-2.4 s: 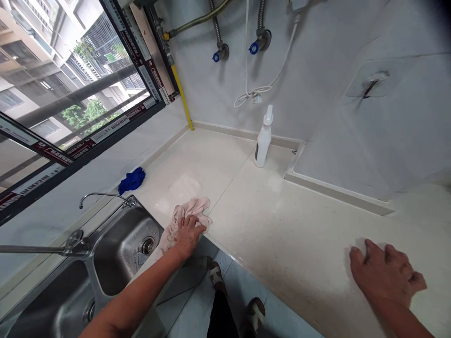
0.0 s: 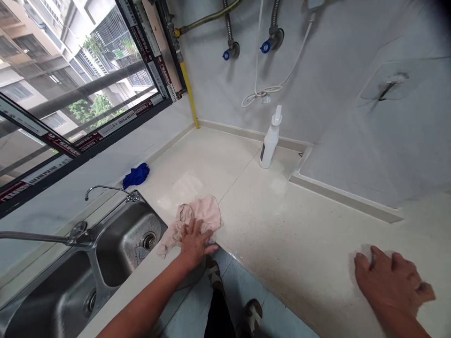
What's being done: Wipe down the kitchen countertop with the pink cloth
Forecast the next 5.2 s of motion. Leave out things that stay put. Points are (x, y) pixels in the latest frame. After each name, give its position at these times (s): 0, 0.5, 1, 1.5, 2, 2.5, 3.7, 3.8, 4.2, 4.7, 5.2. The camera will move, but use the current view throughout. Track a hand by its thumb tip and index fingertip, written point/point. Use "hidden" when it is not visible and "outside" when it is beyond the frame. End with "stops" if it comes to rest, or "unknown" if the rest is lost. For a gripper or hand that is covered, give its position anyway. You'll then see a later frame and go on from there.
pink cloth: (192, 221) (191, 220) (196, 224) (191, 210) (211, 221) (213, 215) (369, 337) (324, 304) (224, 229) (228, 231) (350, 325)
left hand: (217, 247)/(212, 233) (213, 243)/(209, 231) (188, 242)/(187, 231) (185, 223)/(186, 211) (206, 237)/(210, 226) (206, 229)/(210, 215) outside outside/(333, 318) (214, 240)/(222, 229) (219, 243)/(228, 235) outside
right hand: (366, 257)/(372, 249) (367, 257)/(372, 250) (345, 248)/(353, 244) (183, 237)/(187, 215) (211, 242)/(208, 235) (210, 238)/(214, 224) outside outside/(336, 333) (229, 242)/(230, 242) (235, 249)/(235, 248) outside

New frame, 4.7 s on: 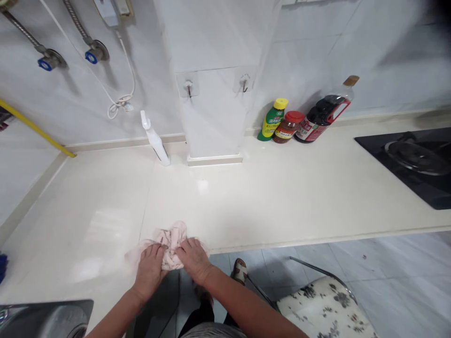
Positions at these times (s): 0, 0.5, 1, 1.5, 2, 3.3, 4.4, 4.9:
pink cloth: (166, 246) (255, 236) (296, 229) (213, 244) (161, 248) (234, 226) (159, 241) (173, 242)
left hand: (163, 265)/(167, 249) (260, 253)/(258, 243) (308, 252)/(304, 237) (212, 263)/(211, 247) (155, 264)/(156, 252) (228, 250)/(224, 235) (161, 260)/(163, 241) (185, 256)/(190, 249)
right hand: (179, 255)/(179, 254) (269, 247)/(267, 245) (323, 249)/(312, 240) (225, 254)/(222, 251) (172, 257)/(170, 253) (252, 249)/(249, 241) (201, 276)/(194, 275) (242, 282)/(235, 281)

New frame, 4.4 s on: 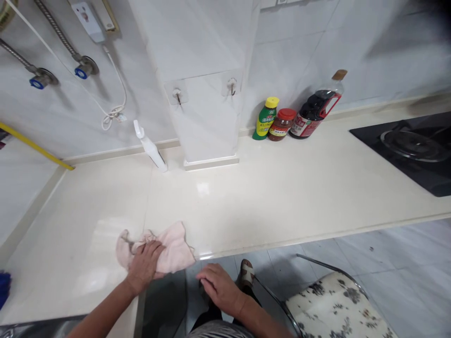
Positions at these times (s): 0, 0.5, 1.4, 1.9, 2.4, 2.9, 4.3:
pink cloth: (161, 249) (175, 249) (272, 226) (176, 243) (159, 246) (213, 236) (141, 255)
left hand: (164, 268)/(165, 248) (188, 262)/(192, 255) (287, 244)/(291, 238) (175, 262)/(189, 255) (158, 264)/(172, 259) (226, 249)/(230, 249) (142, 268)/(150, 257)
right hand: (204, 282)/(197, 281) (246, 285)/(239, 284) (313, 283)/(305, 279) (265, 289)/(258, 284) (278, 302)/(271, 294) (247, 270)/(239, 256) (164, 266)/(165, 261)

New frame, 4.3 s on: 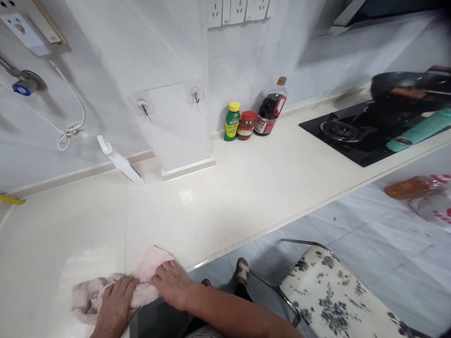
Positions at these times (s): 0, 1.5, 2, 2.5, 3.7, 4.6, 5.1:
pink cloth: (127, 284) (282, 210) (261, 222) (286, 209) (307, 201) (287, 200) (282, 199)
left hand: (130, 300)/(138, 284) (272, 224)/(279, 209) (239, 236)/(243, 226) (268, 217)/(275, 208) (286, 212)/(290, 199) (290, 224)/(302, 211) (265, 202)/(272, 201)
right hand: (156, 289)/(156, 284) (304, 205)/(298, 211) (279, 215)/(282, 220) (306, 197)/(312, 210) (325, 192)/(328, 198) unknown

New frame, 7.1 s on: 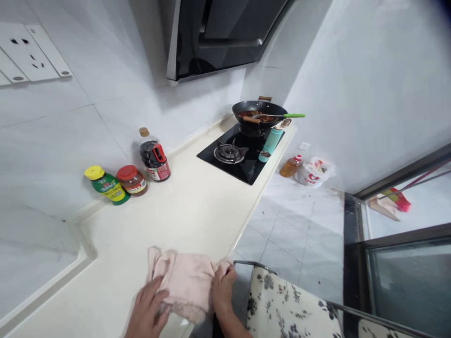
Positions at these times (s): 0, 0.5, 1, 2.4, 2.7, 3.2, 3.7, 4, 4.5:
pink cloth: (187, 281) (200, 261) (222, 229) (181, 294) (191, 281) (207, 251) (196, 256) (197, 256) (209, 245)
left hand: (166, 303)/(169, 292) (184, 280)/(186, 260) (210, 255)/(212, 238) (146, 326)/(148, 302) (157, 313)/(159, 292) (162, 273)/(161, 263) (160, 278)/(157, 261) (161, 279)/(152, 259) (159, 275)/(161, 261)

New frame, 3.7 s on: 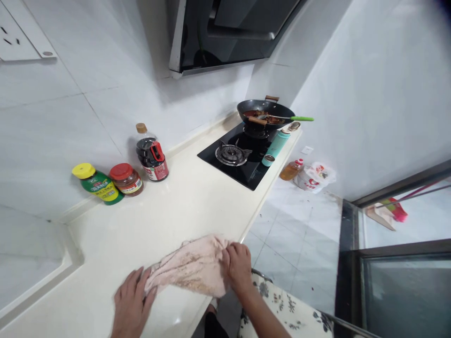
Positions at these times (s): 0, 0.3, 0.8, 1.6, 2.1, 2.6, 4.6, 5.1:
pink cloth: (193, 266) (194, 266) (207, 255) (202, 265) (206, 255) (191, 271) hidden hidden
left hand: (153, 290)/(151, 270) (154, 290)/(146, 268) (152, 286)/(155, 269) (200, 277)/(201, 266) (202, 268)/(203, 261) (177, 284)/(176, 275) (200, 267)/(204, 254) (197, 266)/(196, 250)
right hand: (229, 251)/(226, 251) (229, 258)/(224, 253) (240, 234)/(240, 226) (244, 234)/(248, 236) (245, 227)/(250, 230) (241, 237)/(247, 237) unknown

